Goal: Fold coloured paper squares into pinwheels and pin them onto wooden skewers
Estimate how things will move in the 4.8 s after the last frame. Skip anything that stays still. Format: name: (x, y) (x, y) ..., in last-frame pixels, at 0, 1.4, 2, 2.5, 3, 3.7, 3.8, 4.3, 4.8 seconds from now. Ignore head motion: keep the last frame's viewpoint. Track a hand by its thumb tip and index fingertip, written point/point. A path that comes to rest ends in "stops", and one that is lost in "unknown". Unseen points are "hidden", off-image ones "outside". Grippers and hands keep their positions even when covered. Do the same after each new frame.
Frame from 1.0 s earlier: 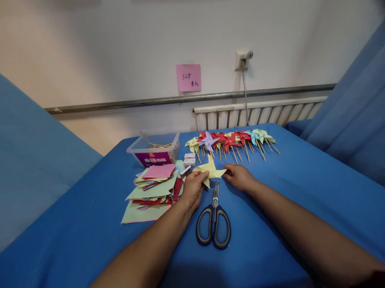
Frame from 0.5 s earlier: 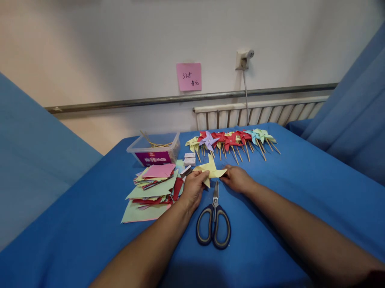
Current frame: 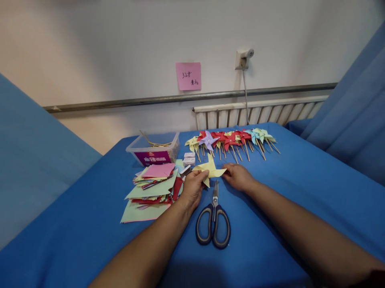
left hand: (210, 171)/(209, 171) (212, 171)/(210, 174) (211, 172)/(209, 175) (214, 173)/(212, 178) stops
right hand: (224, 174)/(222, 174) (232, 171)/(231, 171) (234, 168)/(233, 169) (218, 174)/(217, 175) stops

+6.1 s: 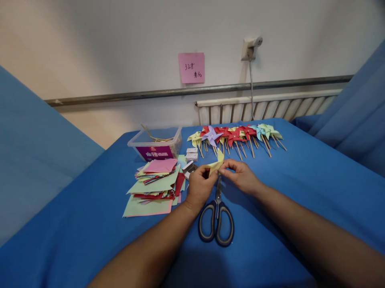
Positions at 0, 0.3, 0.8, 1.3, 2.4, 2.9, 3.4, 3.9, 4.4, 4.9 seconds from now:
left hand: (218, 171)/(217, 171) (217, 170)/(216, 170) (217, 170)/(216, 169) (218, 170)/(217, 169) (218, 171)/(215, 172) (218, 170)/(215, 172) (220, 171)/(216, 170) (220, 171)/(216, 171) (218, 170)/(215, 169) (215, 168)/(210, 163)

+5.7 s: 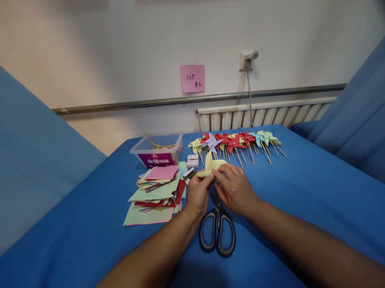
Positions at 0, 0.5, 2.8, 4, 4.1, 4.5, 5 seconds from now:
yellow paper pinwheel: (211, 166) (217, 180) hidden (213, 172) stops
wooden skewer: hidden hidden hidden (222, 194) (220, 193) (225, 176) (222, 206)
left hand: (215, 174)/(213, 169) (222, 179)/(221, 178) unknown
right hand: (217, 184)/(212, 173) (221, 176)/(223, 177) (169, 148)/(165, 147) (217, 179)/(215, 185) (217, 179)/(216, 184) (229, 171)/(228, 173) (218, 196)/(211, 196)

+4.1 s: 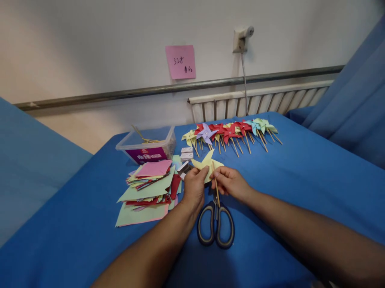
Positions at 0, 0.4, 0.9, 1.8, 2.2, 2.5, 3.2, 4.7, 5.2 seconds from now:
wooden skewer: (217, 187) (221, 169) (219, 202) (219, 191) stops
right hand: (213, 172)/(212, 178) (225, 164)/(224, 166) (214, 192)/(206, 192) (211, 175)/(213, 178) (212, 176)/(214, 179) (212, 176)/(215, 179) (212, 176)/(215, 179) (211, 177)/(216, 181) (211, 176)/(217, 182)

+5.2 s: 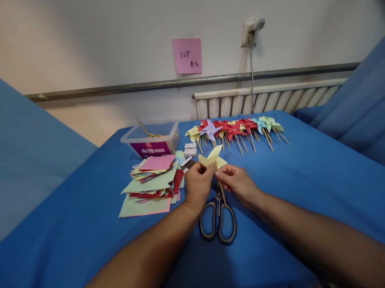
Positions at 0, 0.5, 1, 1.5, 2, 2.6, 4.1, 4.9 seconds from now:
wooden skewer: (221, 186) (220, 186) (221, 186) (222, 186) (221, 186) (222, 186) (222, 184) (216, 167)

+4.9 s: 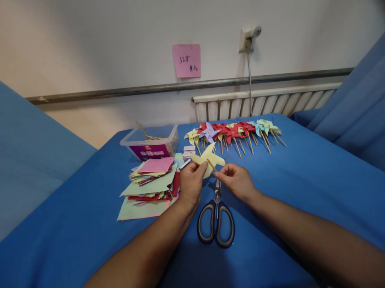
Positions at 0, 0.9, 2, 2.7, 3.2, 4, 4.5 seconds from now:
yellow paper pinwheel: (208, 159) (208, 160) (208, 157) (210, 161) (213, 166) (219, 170) (221, 171)
wooden skewer: (215, 170) (215, 171) (217, 172) (217, 187) (211, 191) (218, 196) (218, 198)
left hand: (208, 163)/(208, 166) (209, 162)/(208, 163) (201, 159)/(208, 162) (209, 163)/(207, 165) (212, 165)/(210, 166) (218, 169)/(218, 167) (220, 170)/(219, 168)
right hand: (213, 173)/(221, 178) (214, 174)/(221, 179) (217, 170)/(221, 176) (211, 175)/(215, 183) (220, 168)/(219, 168) (224, 164)/(223, 167) (223, 165)/(223, 167)

